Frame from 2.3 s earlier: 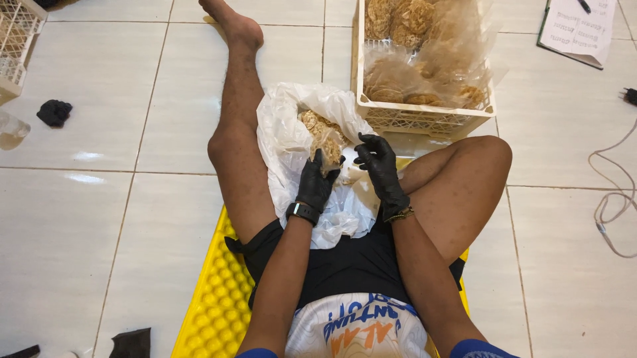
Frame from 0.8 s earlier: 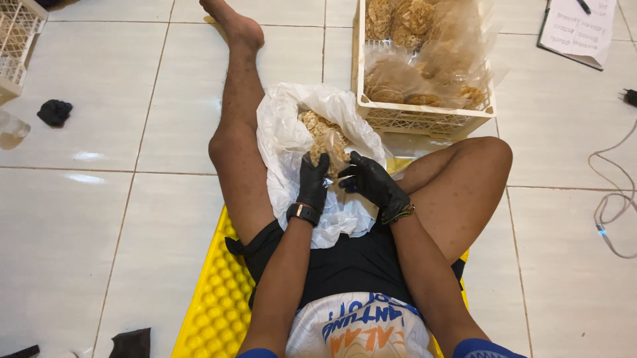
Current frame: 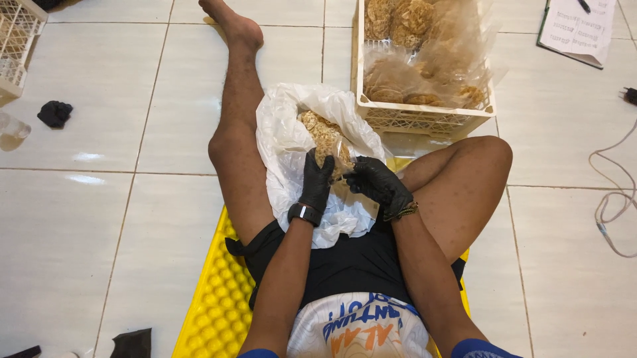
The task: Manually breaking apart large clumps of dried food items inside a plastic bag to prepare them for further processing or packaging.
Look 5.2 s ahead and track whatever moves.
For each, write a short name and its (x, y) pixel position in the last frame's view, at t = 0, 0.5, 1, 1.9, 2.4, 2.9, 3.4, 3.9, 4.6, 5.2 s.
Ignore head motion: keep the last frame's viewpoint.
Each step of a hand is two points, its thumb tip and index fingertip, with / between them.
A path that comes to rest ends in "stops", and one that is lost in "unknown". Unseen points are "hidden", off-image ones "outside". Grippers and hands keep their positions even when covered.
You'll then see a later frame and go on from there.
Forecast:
small clear plastic pouch of crackers: (331, 156) (332, 157) (338, 161) (344, 166) (344, 164) (343, 166) (339, 165) (334, 159) (295, 145) (309, 150)
round tan cracker: hidden hidden hidden hidden hidden hidden hidden hidden (329, 169) (340, 156)
left hand: (330, 156)/(321, 147) (328, 154)/(316, 146) (336, 158)/(321, 146) (343, 165)/(336, 149) (343, 164)/(336, 151) (342, 165)/(335, 154) (340, 162)/(331, 148) (328, 151)/(324, 145) (283, 149)/(296, 147) (294, 148)/(306, 148)
right hand: (351, 164)/(352, 164) (357, 162)/(356, 163) (355, 156)/(363, 159) (358, 165)/(355, 148) (355, 151)/(361, 144) (361, 152)/(356, 154) (356, 158)/(359, 163) (351, 149)/(364, 130) (327, 182)/(320, 152) (338, 158)/(341, 147)

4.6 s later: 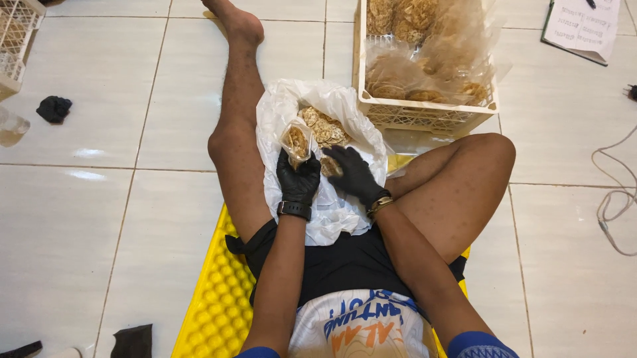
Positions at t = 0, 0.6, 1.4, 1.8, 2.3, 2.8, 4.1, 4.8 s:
small clear plastic pouch of crackers: (297, 142) (310, 147) (322, 150) (325, 150) (329, 155) (328, 154) (333, 156) (335, 157)
round tan cracker: (330, 166) (342, 154) (355, 147) (352, 152) (349, 152) (355, 150) (351, 151) (347, 153)
left hand: (284, 146)/(298, 144) (296, 145)/(307, 145) (320, 150)/(315, 146) (323, 150)/(315, 145) (331, 152)/(320, 145) (329, 151)/(318, 144) (334, 154)/(322, 145) (329, 148)/(324, 145)
right hand: (329, 180)/(322, 149) (340, 155)/(343, 144) (362, 146)/(367, 138) (358, 149)/(362, 140) (355, 146)/(364, 136) (365, 141)/(372, 134) (353, 147)/(361, 138) (355, 147)/(366, 147)

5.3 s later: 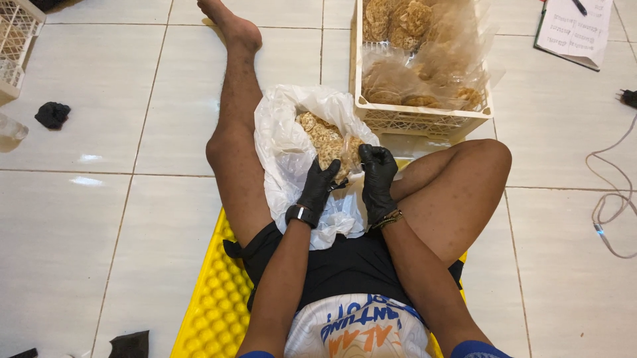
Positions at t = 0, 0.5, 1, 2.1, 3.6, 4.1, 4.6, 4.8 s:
small clear plastic pouch of crackers: (335, 159) (332, 159) (332, 160) (329, 160) (321, 155) (325, 157) stops
left hand: (337, 159)/(329, 150) (339, 161)/(328, 150) (343, 164)/(333, 151) (339, 168)/(327, 153) (329, 156)/(316, 150) (338, 157)/(320, 146) (339, 166)/(322, 151) (334, 163)/(318, 151)
right hand: (362, 145)/(371, 150) (347, 151)/(352, 144) (350, 151)/(357, 143) (351, 150)/(352, 141) (331, 157)/(342, 143) (347, 155)/(346, 131) (341, 155)/(335, 140) (359, 152)/(351, 140)

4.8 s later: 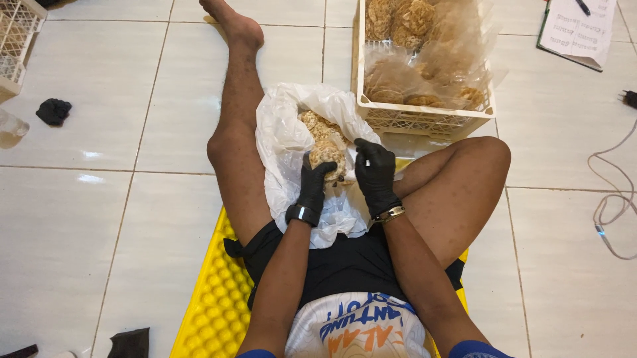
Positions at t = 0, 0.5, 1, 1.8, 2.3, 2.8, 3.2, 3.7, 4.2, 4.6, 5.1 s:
small clear plastic pouch of crackers: (327, 159) (334, 159) (337, 160) (333, 161) (335, 161) (336, 158) (324, 151) (323, 152) (318, 156) (318, 155) (310, 147)
left hand: (336, 162)/(320, 150) (341, 169)/(327, 154) (340, 169)/(328, 156) (334, 166)/(327, 152) (337, 172)/(333, 157) (336, 170)/(332, 154) (314, 151)/(309, 146) (324, 152)/(317, 147) (323, 153)/(315, 150) (323, 142)/(297, 156) (309, 137)/(294, 153)
right hand: (361, 151)/(354, 139) (354, 151)/(348, 139) (368, 141)/(365, 135) (345, 161)/(348, 155) (349, 158)/(353, 133) (357, 151)/(366, 153) (343, 160)/(351, 153) (342, 156)/(349, 151) (334, 163)/(327, 148) (343, 175)/(340, 167) (344, 152)/(354, 150)

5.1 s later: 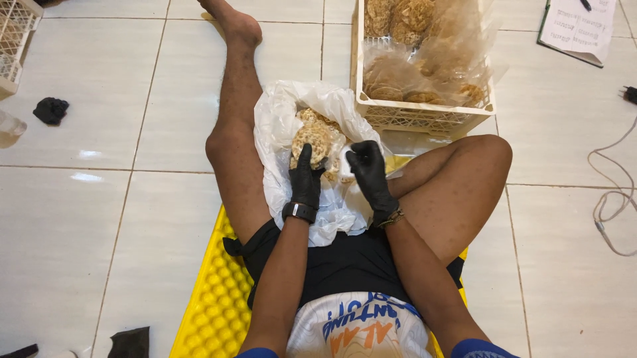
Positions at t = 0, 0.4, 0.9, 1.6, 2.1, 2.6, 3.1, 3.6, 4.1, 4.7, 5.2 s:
left hand: (311, 136)/(296, 152) (315, 142)/(303, 137) (314, 139)/(298, 138) (322, 144)/(310, 137) (312, 143)/(300, 138) (317, 145)/(305, 139) (327, 145)/(309, 147) (309, 146)/(301, 143) (320, 149)/(306, 147) stops
right hand: (347, 151)/(357, 149) (327, 162)/(333, 158) (348, 152)/(346, 153) (346, 162)/(340, 162) (344, 160)/(343, 163) (339, 159)/(349, 165) (340, 161)/(343, 153) (358, 149)/(371, 152) (334, 159)/(348, 166) (341, 158)/(349, 150) (346, 152)/(358, 143)

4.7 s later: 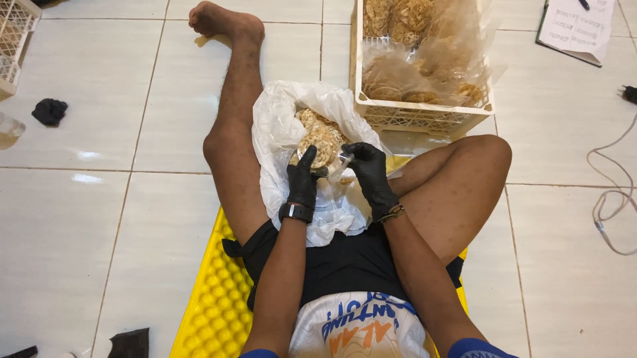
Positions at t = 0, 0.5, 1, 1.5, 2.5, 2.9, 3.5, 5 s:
small clear plastic pouch of crackers: (317, 154) (316, 151) (326, 156) (325, 155) (327, 161) (326, 160) (326, 158) (292, 139)
left hand: (315, 143)/(306, 144) (316, 147)/(303, 147) (328, 152)/(321, 154) (320, 152)/(315, 153) (329, 158)/(322, 161) (329, 156)/(320, 157) (330, 151)/(319, 154) (281, 142)/(291, 138)
right hand: (341, 157)/(348, 149) (346, 151)/(357, 142) (347, 167)/(350, 157) (347, 160)/(352, 154) (349, 166)/(352, 164) (346, 166)/(349, 157) (345, 163)/(347, 161) (334, 151)/(332, 141)

